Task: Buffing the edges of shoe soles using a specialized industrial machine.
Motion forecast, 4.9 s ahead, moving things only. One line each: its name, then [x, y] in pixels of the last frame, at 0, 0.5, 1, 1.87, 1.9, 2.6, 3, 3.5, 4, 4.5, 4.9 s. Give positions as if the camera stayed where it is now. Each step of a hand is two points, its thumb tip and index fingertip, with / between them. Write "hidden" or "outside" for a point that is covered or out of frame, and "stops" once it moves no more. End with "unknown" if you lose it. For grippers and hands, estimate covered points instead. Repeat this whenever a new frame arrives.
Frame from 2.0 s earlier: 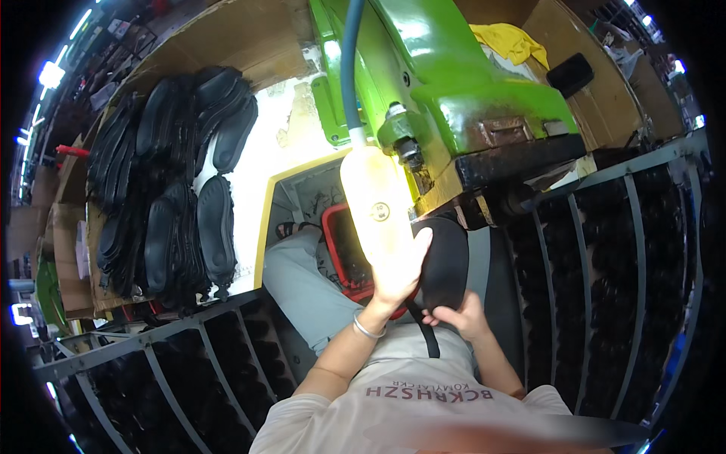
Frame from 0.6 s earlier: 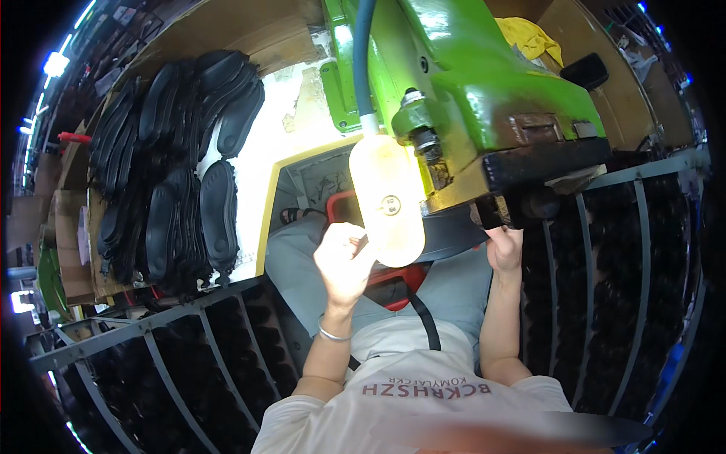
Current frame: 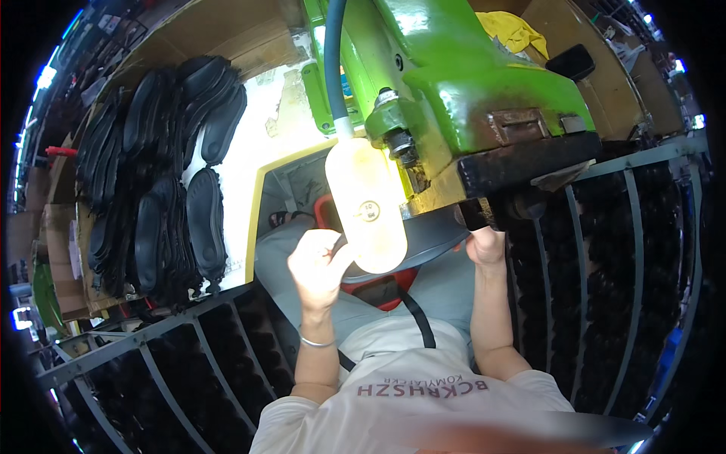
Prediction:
black shoe sole: [417, 241] [412, 256] [429, 251] [476, 101] [468, 91] hidden hidden hidden hidden hidden hidden
black shoe sole: [205, 224] [205, 224] [205, 224] [207, 215] [208, 212] [422, 266] [435, 263] [432, 235] [410, 261] [462, 246] [461, 245]
left hand: [354, 245]/[340, 239] [415, 283]/[407, 267] [402, 266]/[385, 237] [220, 250]/[193, 250] [222, 246]/[194, 245] [408, 262]/[400, 245] [421, 233]/[415, 233] [387, 240]/[374, 220] [402, 251]/[397, 229] [423, 238]/[411, 239] [419, 222]/[411, 222]
right hand: [464, 210]/[462, 192] [407, 222]/[422, 190] [477, 228]/[488, 203] [511, 147]/[504, 143] [498, 133]/[490, 130] [423, 287]/[426, 267] [431, 303]/[431, 276] [484, 220]/[492, 194] [411, 222]/[418, 201] [507, 254]/[508, 238] [501, 249]/[503, 231]

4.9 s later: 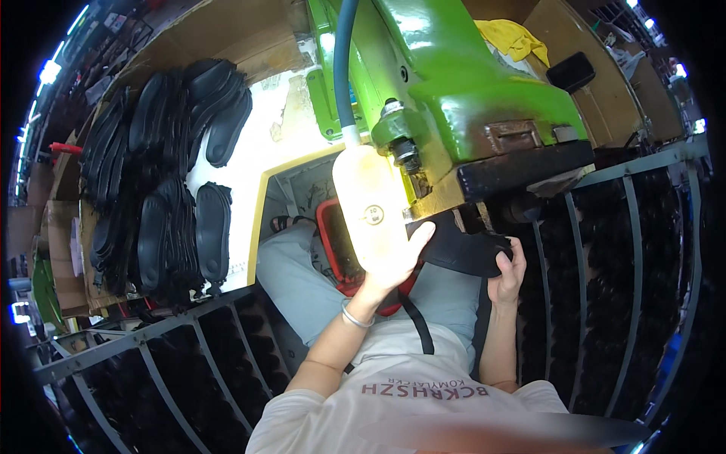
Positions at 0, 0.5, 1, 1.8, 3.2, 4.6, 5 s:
black shoe sole: [459, 250] [423, 239] [419, 255] [456, 239] [492, 83] hidden hidden
black shoe sole: [212, 233] [212, 233] [212, 233] [212, 233] [222, 232] [453, 246] [414, 242]
left hand: [418, 227]/[410, 227] [358, 242]/[350, 223] [402, 287]/[399, 281] [416, 229]/[391, 208] [234, 265]/[208, 254] [417, 234]/[412, 228] [362, 249]/[356, 231]
right hand: [499, 254]/[502, 236] [464, 209]/[462, 186] [414, 231]/[428, 194] [507, 232]/[506, 229] [490, 106]/[506, 108] [494, 249]/[502, 222] [459, 218]/[470, 184]

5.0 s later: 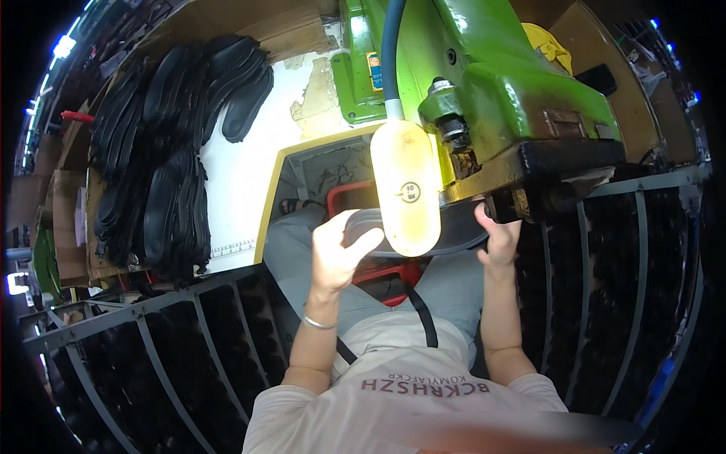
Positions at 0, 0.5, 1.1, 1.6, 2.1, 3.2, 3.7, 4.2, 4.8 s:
black shoe sole: [437, 230] [435, 252] [460, 233] [427, 248] [444, 247] [484, 79] hidden hidden hidden
black shoe sole: [247, 104] [247, 104] [247, 104] [247, 104] [247, 104] hidden [448, 254] [477, 237] [423, 243]
left hand: [378, 235]/[374, 216] [429, 235]/[426, 224] [404, 236]/[394, 213] [386, 275]/[375, 265] [425, 246]/[419, 225] [316, 240]/[280, 205] [456, 230]/[451, 227] [442, 230]/[437, 212] [361, 264]/[352, 247]
right hand: [478, 213]/[491, 180] [439, 225]/[457, 194] [508, 217]/[507, 205] [421, 228]/[440, 178] [440, 221]/[472, 207] [466, 128]/[471, 123] [429, 293]/[430, 265] [517, 237]/[525, 213] [449, 218]/[461, 186]

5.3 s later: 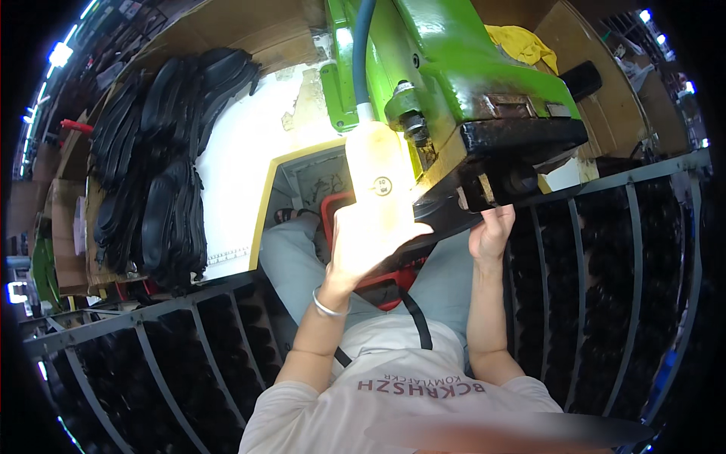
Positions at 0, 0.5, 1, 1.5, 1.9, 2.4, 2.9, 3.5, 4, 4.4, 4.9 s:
black shoe sole: [437, 220] [410, 248] [447, 248] [419, 237] [417, 254] [486, 84] [464, 72] [452, 57] [461, 60] hidden hidden
black shoe sole: [158, 220] [158, 220] [158, 220] [158, 220] [158, 220] [158, 220] [156, 228] [190, 234] [335, 253] [436, 258] [453, 250]
left hand: [417, 227]/[405, 206] [389, 275]/[377, 257] [406, 227]/[403, 226] [353, 244]/[345, 230] [416, 280]/[411, 272] [162, 235]/[141, 235] [160, 253]/[136, 260] [189, 258]/[163, 261] [315, 266]/[280, 212] [435, 242]/[432, 230] [426, 230]/[420, 223]
right hand: [478, 197]/[485, 189] [427, 217]/[434, 193] [463, 285]/[461, 272] [446, 217]/[450, 186] [405, 224]/[423, 192] [500, 125]/[505, 124] [425, 98]/[441, 79] [436, 82]/[449, 65] [448, 89]/[477, 74] [420, 308]/[420, 289] [480, 275]/[482, 250]

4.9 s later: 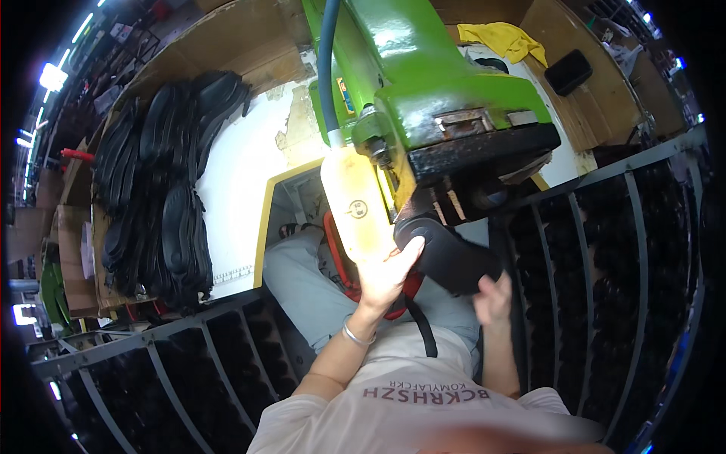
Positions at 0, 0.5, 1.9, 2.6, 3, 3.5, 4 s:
black shoe sole: [449, 257] [429, 236] [408, 255] [520, 191] [471, 84] hidden hidden
black shoe sole: [178, 230] [178, 230] [178, 230] [194, 218] [172, 235] [348, 273] [429, 266]
left hand: [418, 240]/[411, 233] [364, 245]/[358, 225] [346, 259]/[333, 252] [196, 253]/[172, 253] [182, 246]/[162, 255] [339, 299]/[313, 250] [441, 235]/[418, 254]
right hand: [479, 280]/[479, 254] [469, 209]/[473, 181] [435, 227]/[440, 193] [544, 188]/[546, 175] [458, 103]/[465, 106] [405, 253]/[396, 236] [416, 304]/[418, 272]

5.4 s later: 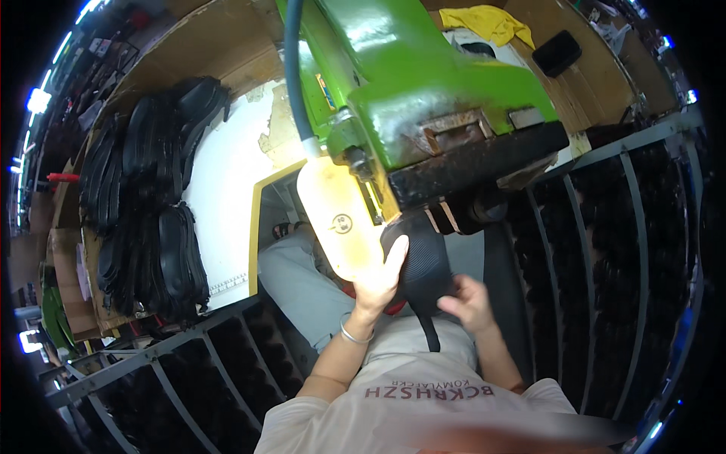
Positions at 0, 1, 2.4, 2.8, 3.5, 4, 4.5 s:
black shoe sole: [422, 263] [391, 265] hidden hidden hidden hidden hidden
black shoe sole: [177, 252] [177, 252] [198, 241] [420, 275] [445, 250] [404, 241] [407, 242]
left hand: [399, 240]/[392, 228] [366, 294]/[350, 288] [223, 269]/[195, 263] [391, 276]/[369, 230] [408, 234]/[403, 228] [344, 251]/[340, 236] [365, 266]/[355, 252]
right hand: [444, 303]/[441, 281] [389, 236]/[402, 192] [544, 166]/[555, 164] [442, 281]/[441, 259] [472, 264]/[476, 241] [451, 210]/[454, 179] [449, 208]/[457, 180]

